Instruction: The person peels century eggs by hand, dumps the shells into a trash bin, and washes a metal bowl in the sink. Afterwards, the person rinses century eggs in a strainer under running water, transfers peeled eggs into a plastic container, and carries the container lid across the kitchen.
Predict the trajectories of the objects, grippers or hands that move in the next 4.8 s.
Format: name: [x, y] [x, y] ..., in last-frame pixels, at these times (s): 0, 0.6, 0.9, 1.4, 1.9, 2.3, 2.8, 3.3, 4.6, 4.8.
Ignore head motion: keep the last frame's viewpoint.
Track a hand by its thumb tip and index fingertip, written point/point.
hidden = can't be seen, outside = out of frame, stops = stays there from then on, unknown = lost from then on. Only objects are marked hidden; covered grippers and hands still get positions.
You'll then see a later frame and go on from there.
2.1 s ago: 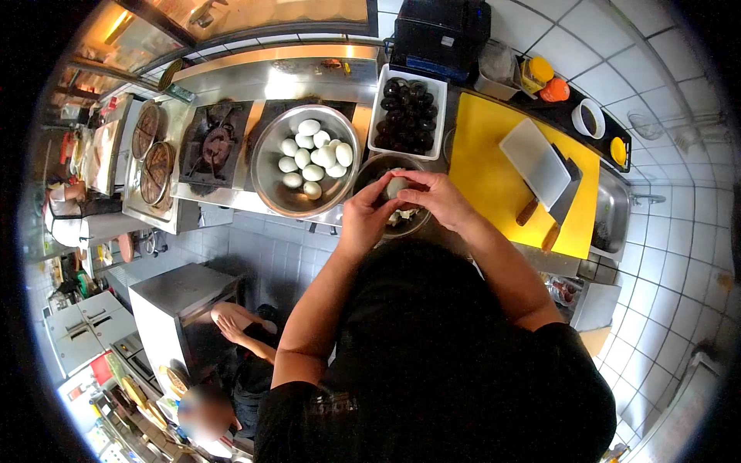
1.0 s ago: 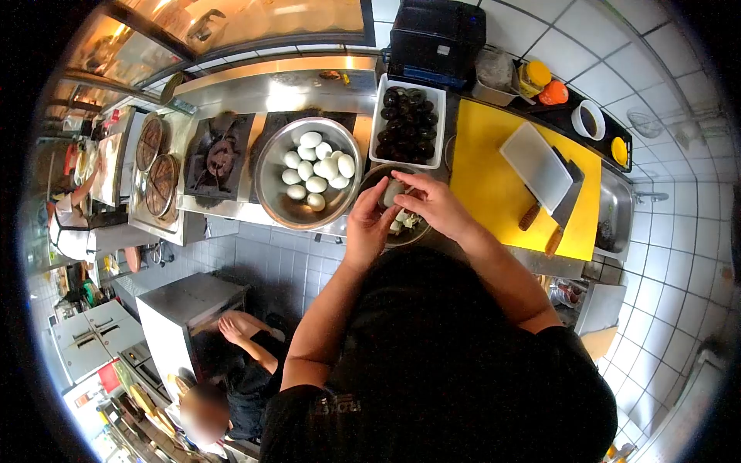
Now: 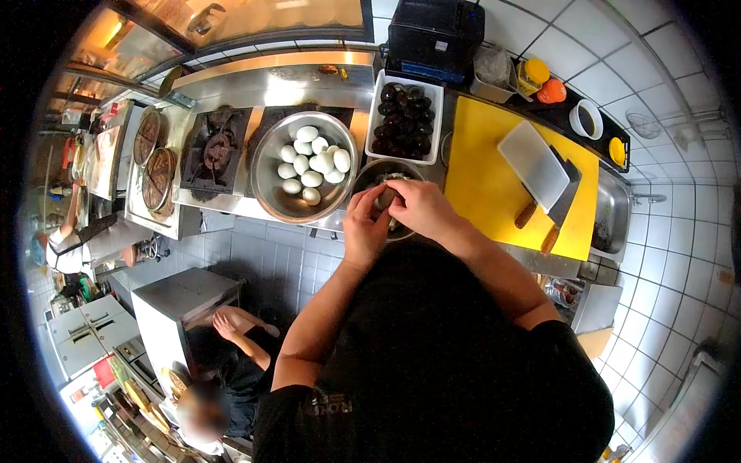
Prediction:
century egg: [384, 199] [381, 203] [382, 204] [385, 202] [383, 202] [384, 201] [381, 200] [383, 196] [377, 209] [379, 213]
left hand: [388, 207]/[382, 186] [387, 211]/[379, 191] [390, 211]/[381, 192] [391, 210]/[382, 194] [392, 209]/[381, 192] [391, 209]/[380, 194] [391, 207]/[377, 193] [387, 204]/[379, 188] [390, 218]/[370, 193] [391, 224]/[375, 201]

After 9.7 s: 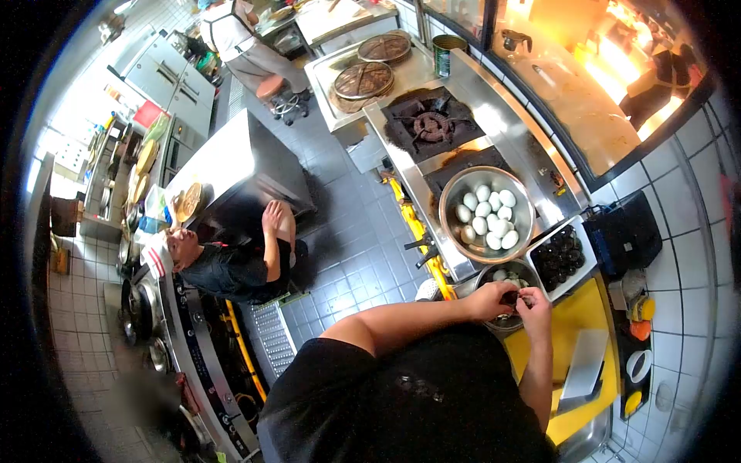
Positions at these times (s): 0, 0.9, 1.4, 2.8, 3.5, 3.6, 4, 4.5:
century egg: [511, 299] [511, 296] [517, 293] [513, 293] [515, 294] [518, 294] [517, 287] [518, 276]
left hand: [510, 312]/[517, 292] [510, 307]/[513, 292] [516, 305]/[521, 284] [513, 304]/[518, 287] [515, 303]/[521, 287] [515, 303]/[521, 285] [514, 287]/[522, 274] [516, 267]/[523, 262]

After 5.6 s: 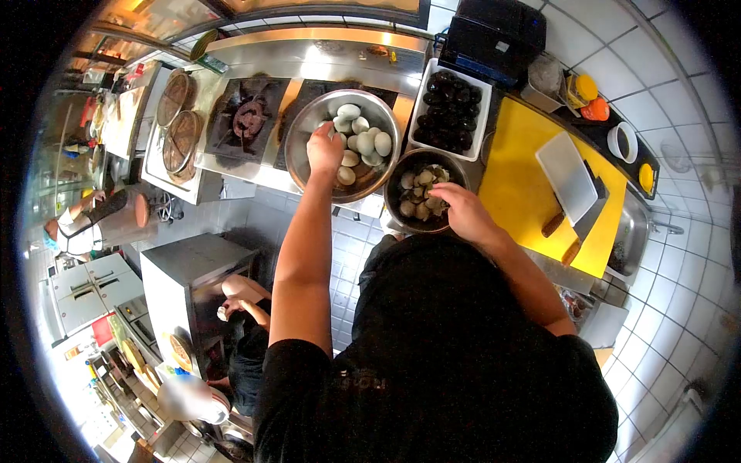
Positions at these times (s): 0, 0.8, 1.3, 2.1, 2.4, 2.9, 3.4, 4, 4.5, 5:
century egg: [365, 144] [359, 146] [356, 146] [437, 187] [443, 187] [442, 190] [443, 178] [435, 189] stops
left hand: [336, 134]/[330, 124] [368, 157]/[357, 135] [374, 169]/[373, 154] [438, 201]/[431, 175] [442, 202]/[438, 177] [438, 197]/[440, 178] [436, 186]/[422, 165] [433, 201]/[427, 174] [435, 203]/[439, 177] [433, 204]/[434, 176]
right hand: [441, 204]/[433, 190] [438, 204]/[439, 187] [439, 202]/[439, 187] [443, 193]/[434, 174] [449, 192]/[439, 175] [454, 191]/[443, 177] [449, 190]/[451, 171] [439, 198]/[445, 183] [438, 195]/[444, 181] [440, 189]/[443, 179]

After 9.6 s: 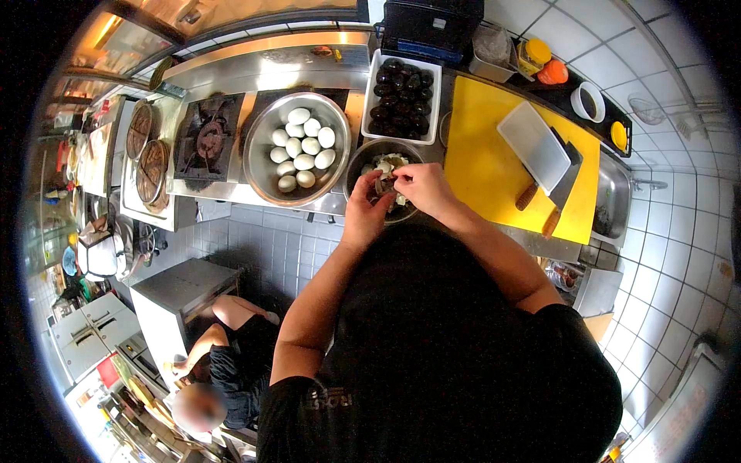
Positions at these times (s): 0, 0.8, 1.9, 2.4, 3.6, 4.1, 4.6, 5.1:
right hand: [395, 180]/[395, 173] [396, 177]/[395, 168] [399, 170]/[400, 165] [391, 182]/[391, 172] [399, 176]/[398, 169] [405, 169]/[406, 161] [390, 183]/[396, 178] [399, 177]/[402, 172]

